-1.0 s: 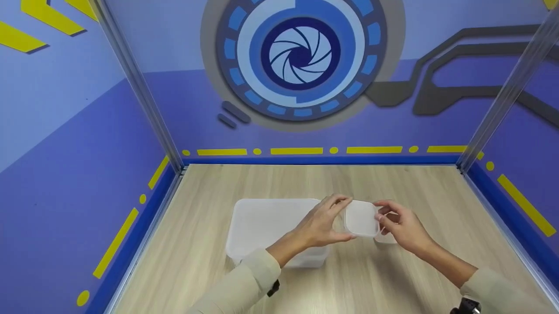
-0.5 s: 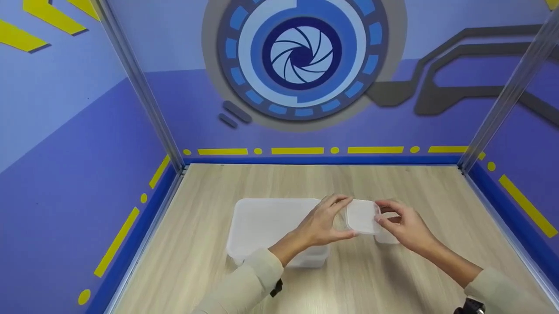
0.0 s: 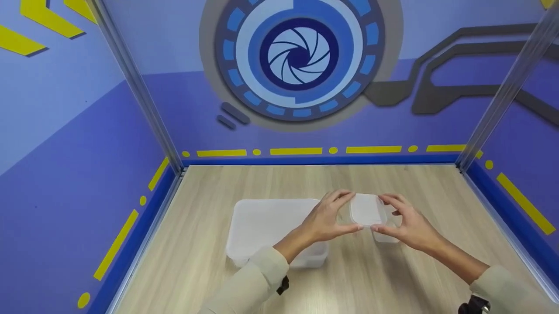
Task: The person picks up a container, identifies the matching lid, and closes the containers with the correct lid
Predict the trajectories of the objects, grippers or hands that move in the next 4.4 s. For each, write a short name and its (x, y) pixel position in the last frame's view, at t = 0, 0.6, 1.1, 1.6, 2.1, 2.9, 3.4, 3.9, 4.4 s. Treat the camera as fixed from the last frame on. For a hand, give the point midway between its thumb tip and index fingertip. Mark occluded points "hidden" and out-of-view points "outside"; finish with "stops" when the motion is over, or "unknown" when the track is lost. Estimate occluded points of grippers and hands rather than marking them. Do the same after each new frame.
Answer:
small translucent square lid: (367, 209) (377, 206) (384, 204) (390, 205) (390, 207) (390, 214) (390, 218) stops
left hand: (361, 212) (371, 208) (376, 206) (382, 208) (384, 209) (384, 216) (384, 221) stops
right hand: (377, 215) (386, 211) (391, 208) (396, 209) (399, 211) (399, 218) (400, 222) stops

